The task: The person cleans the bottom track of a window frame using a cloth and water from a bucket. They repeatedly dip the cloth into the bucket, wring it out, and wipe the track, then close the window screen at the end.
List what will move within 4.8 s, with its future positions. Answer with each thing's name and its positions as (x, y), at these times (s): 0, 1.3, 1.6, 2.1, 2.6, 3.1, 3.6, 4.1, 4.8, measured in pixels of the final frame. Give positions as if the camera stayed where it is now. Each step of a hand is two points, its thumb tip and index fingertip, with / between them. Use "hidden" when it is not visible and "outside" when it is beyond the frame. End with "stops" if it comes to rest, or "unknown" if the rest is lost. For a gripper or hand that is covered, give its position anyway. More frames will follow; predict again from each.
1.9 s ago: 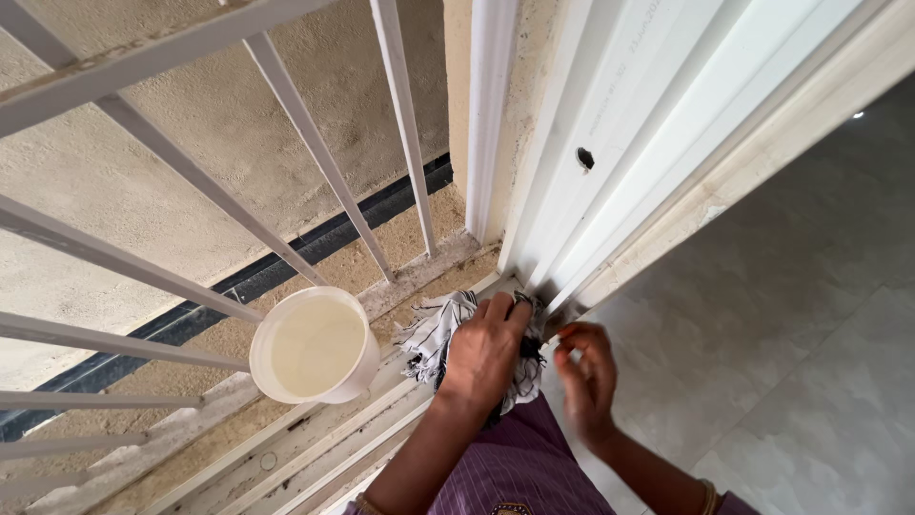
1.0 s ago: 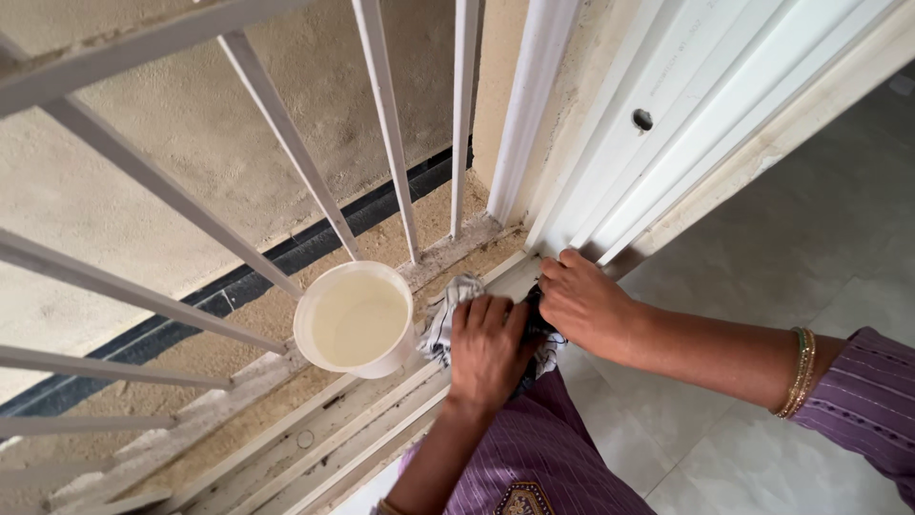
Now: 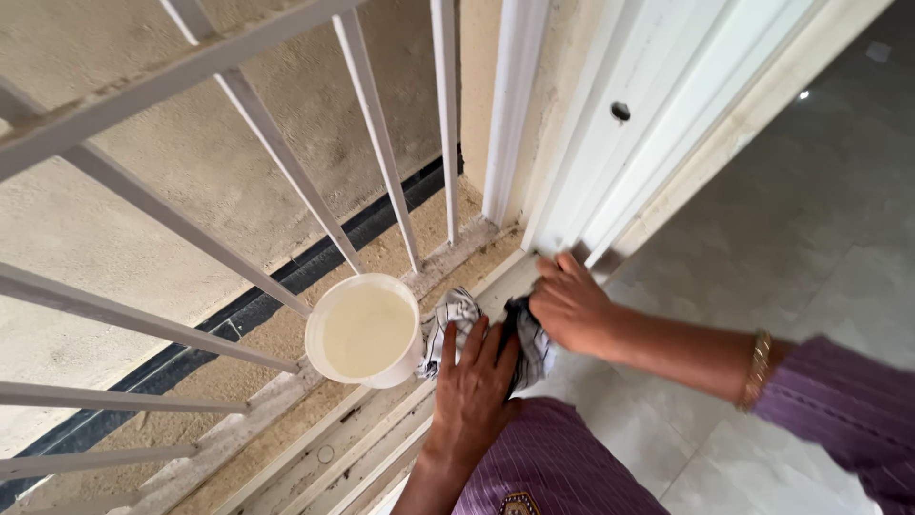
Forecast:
black and white checked cloth: (497, 326) (500, 336) (487, 337) (434, 372) (415, 386) (292, 370) (285, 382) (304, 373) (303, 351)
left hand: (520, 397)/(513, 336) (493, 383)/(491, 351) (498, 387)/(494, 353) (479, 413)/(478, 387) (392, 463)/(381, 436) (243, 436)/(231, 411) (255, 448)/(226, 427) (275, 418)/(265, 358) (265, 376)/(262, 362)
right hand: (557, 316)/(570, 326) (580, 300)/(591, 298) (559, 327)/(563, 309) (474, 342)/(443, 319) (491, 313)/(454, 292) (354, 316)/(347, 315) (344, 336)/(342, 324) (299, 335)/(323, 334) (269, 341)/(307, 321)

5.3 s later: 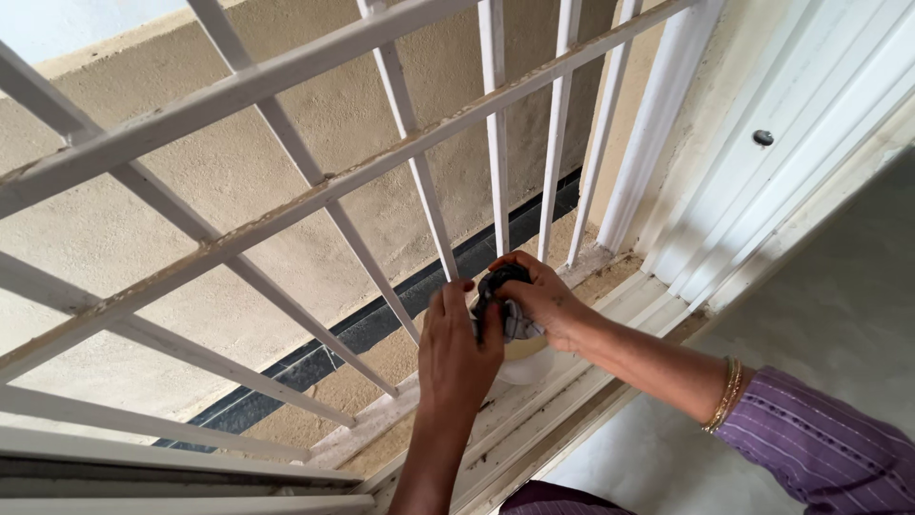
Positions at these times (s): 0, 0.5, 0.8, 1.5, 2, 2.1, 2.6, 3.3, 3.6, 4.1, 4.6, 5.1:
black and white checked cloth: (503, 306) (436, 360) (435, 357) (505, 292) (437, 368) (435, 363) (432, 349) (515, 289) (545, 277) (657, 337) (619, 356) (579, 395)
left hand: (490, 305)/(469, 287) (502, 264)/(493, 285) (499, 264)/(495, 289) (487, 263)/(474, 285) (501, 265)/(490, 275) (501, 262)/(491, 275) (504, 261)/(498, 271) (507, 259)/(489, 268) (528, 345)/(472, 336) (630, 420)/(648, 378) (653, 395)/(658, 388) (631, 442)/(641, 420)
right hand: (493, 289)/(489, 272) (506, 248)/(506, 278) (500, 252)/(503, 282) (517, 245)/(507, 266) (500, 245)/(504, 275) (500, 250)/(502, 275) (503, 250)/(495, 266) (513, 237)/(509, 269) (594, 238)/(565, 216) (748, 248)/(726, 225) (665, 307)/(666, 286) (624, 359)/(627, 341)

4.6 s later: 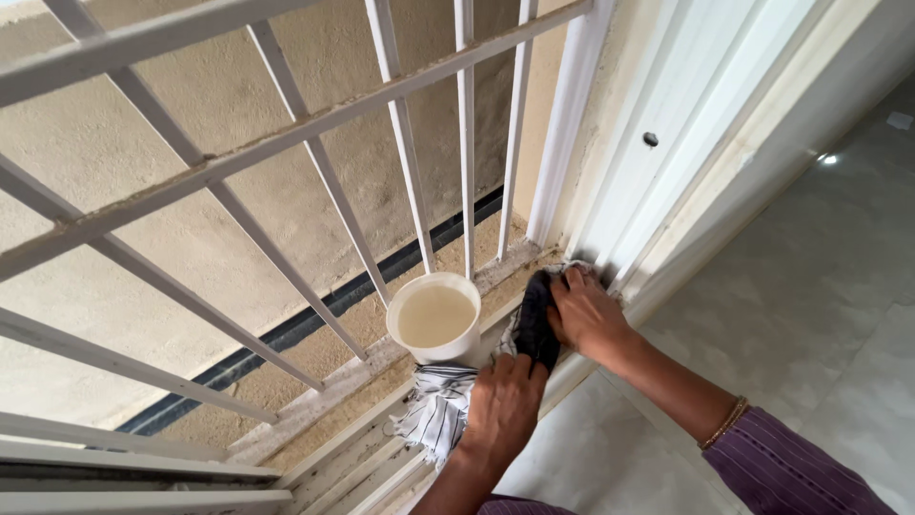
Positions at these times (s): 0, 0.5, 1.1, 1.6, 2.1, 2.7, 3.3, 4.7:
black and white checked cloth: (508, 351) (465, 390) (490, 380) (485, 365) (481, 372) (511, 360) (521, 384) (521, 378)
small white plastic bucket: (435, 319) (435, 319) (435, 319) (435, 319) (435, 319) (435, 319) (415, 325) (378, 368)
left hand: (528, 387)/(534, 380) (507, 434)/(518, 412) (533, 432)/(545, 411) (521, 419)/(533, 407) (512, 428)/(524, 416) (528, 405)/(503, 367) (419, 366)/(391, 360) (551, 410)/(504, 372)
right hand: (557, 303)/(560, 282) (513, 354)/(520, 336) (568, 325)/(552, 304) (554, 328)/(543, 290) (541, 317)/(526, 301) (541, 316)/(510, 304) (493, 330)/(482, 304) (493, 330)/(494, 310)

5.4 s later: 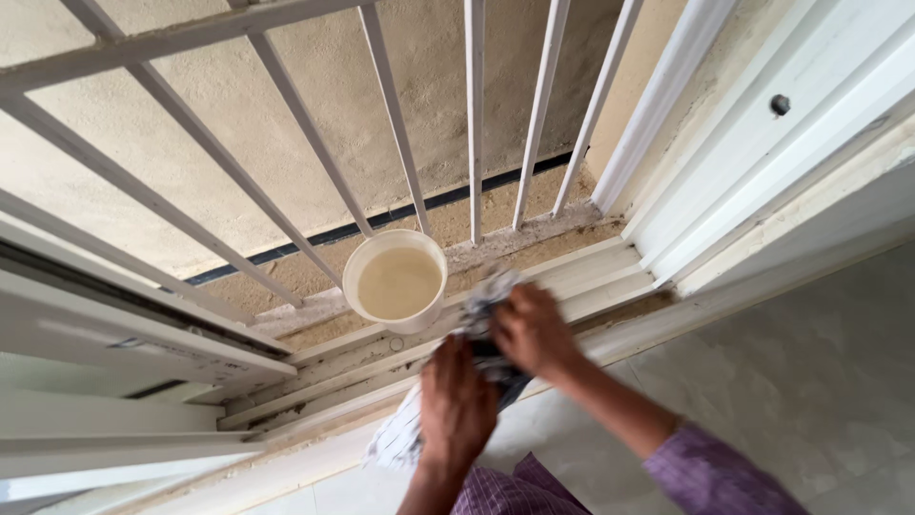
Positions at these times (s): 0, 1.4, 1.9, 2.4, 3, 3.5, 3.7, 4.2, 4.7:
black and white checked cloth: (483, 351) (468, 377) (522, 341) (535, 353) (480, 366) (495, 348) (441, 366) (502, 351) (525, 341)
left hand: (480, 375)/(463, 343) (434, 361)/(449, 346) (495, 329)/(488, 297) (499, 330)/(505, 300) (444, 345)/(424, 325) (469, 343)/(445, 320) (420, 361)/(399, 349) (475, 353)/(454, 328) (501, 332)/(480, 312)
right hand: (496, 328)/(503, 320) (485, 332)/(495, 310) (555, 289)/(555, 276) (552, 306)/(552, 287) (479, 331)/(474, 302) (510, 322)/(516, 288) (454, 351)/(449, 313) (520, 325)/(514, 289) (540, 310)/(558, 282)

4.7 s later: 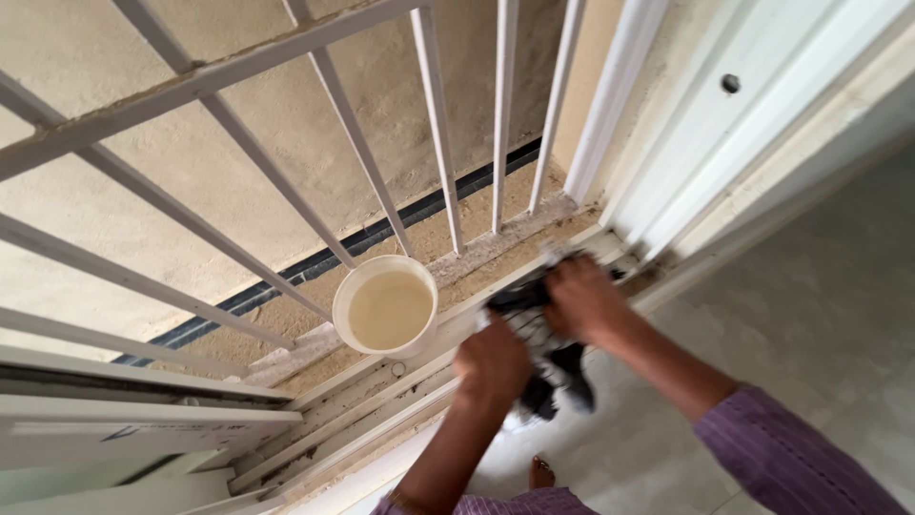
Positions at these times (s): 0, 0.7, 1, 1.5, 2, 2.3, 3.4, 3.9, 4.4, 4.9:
black and white checked cloth: (540, 346) (555, 354) (582, 322) (587, 342) (589, 334) (577, 343) (511, 369) (543, 376) (594, 313) (561, 339)
left hand: (515, 342)/(489, 324) (537, 329)/(518, 321) (562, 308)/(544, 295) (575, 308)/(561, 306) (580, 296)/(565, 294) (567, 306)/(552, 303) (497, 392)/(482, 377) (528, 376)/(517, 367) (582, 330)/(578, 319) (524, 329)/(515, 311)
right hand: (549, 312)/(562, 280) (552, 317)/(547, 291) (584, 273)/(596, 236) (592, 291)/(590, 245) (591, 271)/(595, 223) (576, 279)/(575, 244) (543, 362)/(520, 333) (572, 342)/(544, 320) (613, 309)/(600, 278) (588, 289)/(593, 267)

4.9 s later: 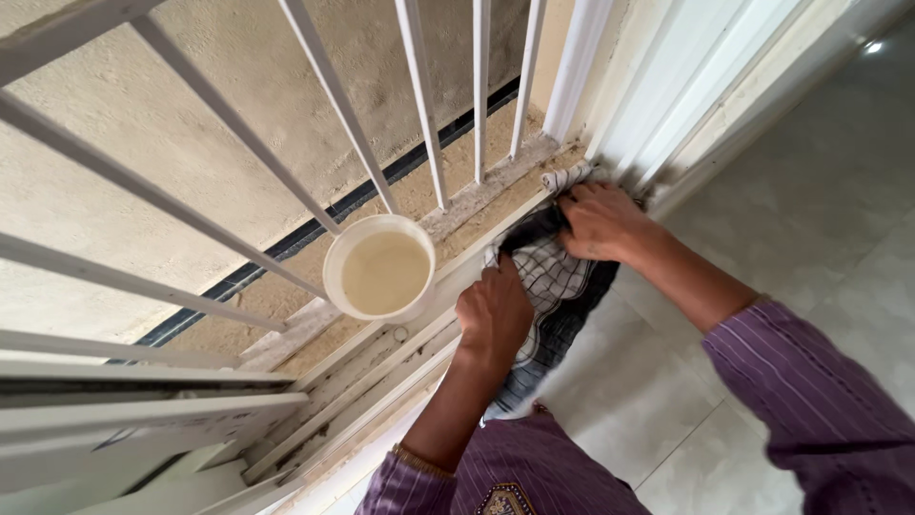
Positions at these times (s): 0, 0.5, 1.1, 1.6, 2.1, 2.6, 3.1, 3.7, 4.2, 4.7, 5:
black and white checked cloth: (550, 293) (538, 304) (519, 337) (571, 268) (472, 354) (518, 306) (456, 374) (534, 291) (495, 337) (517, 307) (515, 316)
left hand: (512, 288)/(501, 271) (515, 306)/(501, 304) (489, 318)/(475, 326) (553, 261)/(542, 259) (442, 362)/(412, 327) (471, 357)/(493, 320) (415, 384)/(418, 350) (528, 323)/(529, 303) (481, 355)/(477, 344) (526, 358)/(529, 336) (518, 351)/(519, 332)
right hand: (571, 239)/(574, 215) (527, 260)/(522, 258) (504, 292)/(487, 269) (565, 229)/(557, 206) (463, 335)/(451, 304) (545, 270)/(531, 252) (477, 361)/(473, 334) (561, 291)/(561, 279) (515, 344)/(513, 310) (548, 297)/(536, 269) (529, 286)/(507, 252)

